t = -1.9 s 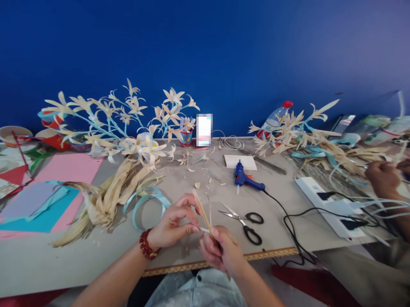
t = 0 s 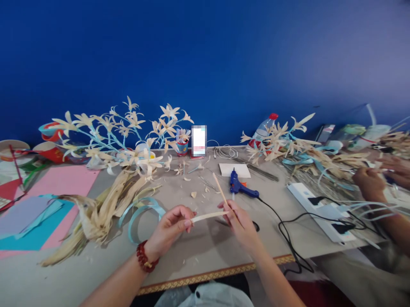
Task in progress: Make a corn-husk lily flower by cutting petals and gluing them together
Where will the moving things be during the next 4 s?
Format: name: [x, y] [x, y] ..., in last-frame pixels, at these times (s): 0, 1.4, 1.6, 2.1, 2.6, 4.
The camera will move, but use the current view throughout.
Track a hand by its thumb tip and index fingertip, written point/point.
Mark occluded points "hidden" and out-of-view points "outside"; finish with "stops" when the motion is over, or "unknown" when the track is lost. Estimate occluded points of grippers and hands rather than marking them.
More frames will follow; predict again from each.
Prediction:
thin wooden stick: [224, 198] [216, 187] stops
pale corn-husk strip: [208, 216] [186, 209] [182, 208] [175, 196] [174, 195] [180, 203]
black-handled scissors: [255, 226] [255, 226] [255, 226] [242, 234] [236, 240] [205, 244]
left hand: [191, 220]/[189, 224] [191, 222]/[192, 221] [190, 221]/[189, 225] [182, 207]/[181, 209] [181, 207]/[180, 211] [188, 214]/[187, 217]
right hand: [224, 209]/[220, 211] [188, 228]/[190, 233] [193, 230]/[192, 231] [252, 242]/[248, 233] [240, 252]/[237, 248] [204, 263]/[213, 257]

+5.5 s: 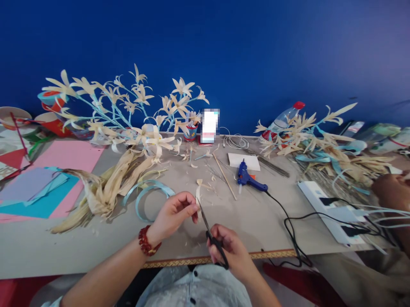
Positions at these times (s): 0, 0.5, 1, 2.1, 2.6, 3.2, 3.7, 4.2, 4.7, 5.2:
pale corn-husk strip: [198, 195] [198, 197] [198, 199] [199, 211] [199, 199] [192, 193] stops
black-handled scissors: [210, 234] [211, 234] [212, 234] [222, 223] [218, 197] [200, 220] [197, 218] [197, 218] [199, 219] [201, 220]
left hand: [200, 205]/[195, 209] [200, 205]/[194, 208] [201, 205]/[195, 210] [200, 204]/[195, 210] [200, 202]/[197, 204] [192, 196]/[189, 198] stops
right hand: [209, 244]/[215, 244] [205, 246]/[215, 246] [206, 247]/[218, 247] [216, 232]/[223, 234] [202, 204]/[211, 201] [197, 231]/[200, 229] [195, 229]/[200, 229] [195, 228]/[200, 230] [196, 227]/[204, 231] [197, 227]/[208, 231]

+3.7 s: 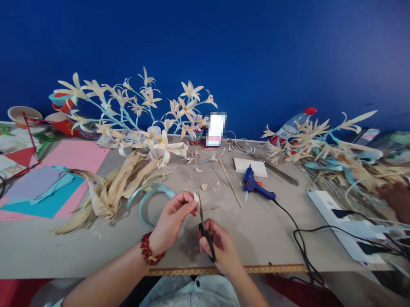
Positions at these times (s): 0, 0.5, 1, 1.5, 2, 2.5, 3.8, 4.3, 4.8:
pale corn-husk strip: [196, 198] [196, 198] [196, 199] [196, 200] [202, 207] [200, 208] [195, 201] [197, 201] [201, 206]
black-handled scissors: [204, 229] [204, 228] [205, 229] [208, 230] [228, 215] [225, 207] [211, 232] [213, 232] [215, 233]
left hand: [196, 202]/[193, 205] [196, 203]/[193, 205] [196, 203]/[194, 205] [197, 204]/[194, 206] [202, 210]/[199, 213] [205, 212]/[202, 213] [200, 206]/[196, 209] [200, 205]/[197, 210] [204, 212]/[199, 218]
right hand: [201, 239]/[205, 238] [201, 238]/[205, 239] [202, 237]/[209, 240] [203, 237]/[213, 241] [212, 226]/[216, 217] [206, 213]/[212, 206] [206, 243]/[215, 241] [206, 240]/[220, 242] [212, 246]/[218, 243]

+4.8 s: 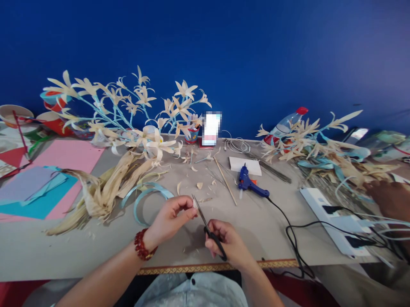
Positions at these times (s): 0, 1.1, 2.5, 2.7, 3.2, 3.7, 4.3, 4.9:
pale corn-husk strip: [195, 204] [195, 207] [194, 205] [191, 200] [193, 202] [195, 200] [199, 201] [205, 198]
black-handled scissors: [208, 229] [209, 229] [219, 212] stops
left hand: [197, 209]/[193, 216] [199, 211]/[192, 218] [194, 204]/[193, 209] [190, 199]/[189, 203] [192, 200]/[193, 205] [191, 202]/[194, 204] [184, 197]/[187, 199] [184, 198]/[187, 205]
right hand: [205, 242]/[212, 240] [207, 240]/[215, 241] [217, 211]/[206, 206] [198, 207]/[190, 208] [198, 197]/[197, 200] [198, 201]/[198, 203] [205, 201]/[206, 205] [211, 199]/[210, 203]

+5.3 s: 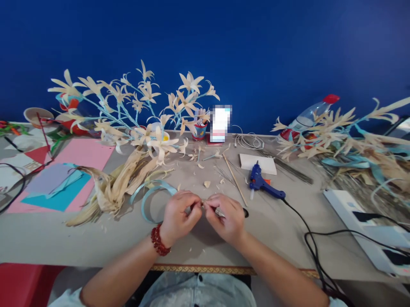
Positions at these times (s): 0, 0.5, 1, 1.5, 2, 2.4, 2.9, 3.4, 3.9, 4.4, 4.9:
right hand: [208, 207]/[206, 210] [208, 205]/[207, 209] [208, 206]/[206, 208] [211, 202]/[210, 205] [207, 204]/[206, 208] [208, 204]/[205, 200] [214, 198]/[213, 198] [216, 197]/[214, 198] [212, 198]/[213, 202] [204, 203]/[204, 208] [204, 204]/[204, 203]

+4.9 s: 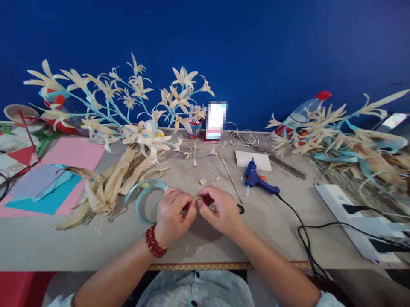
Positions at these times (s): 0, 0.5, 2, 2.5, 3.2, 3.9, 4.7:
left hand: [193, 202]/[193, 209] [194, 203]/[193, 210] [198, 208]/[193, 215] [197, 199]/[195, 205] [195, 205]/[197, 208] [195, 203]/[196, 209] [185, 198]/[186, 203]
right hand: [200, 203]/[199, 202] [201, 202]/[200, 200] [203, 210]/[201, 210] [204, 198]/[200, 195] [202, 204]/[198, 206] [202, 204]/[201, 207] [215, 195]/[213, 198]

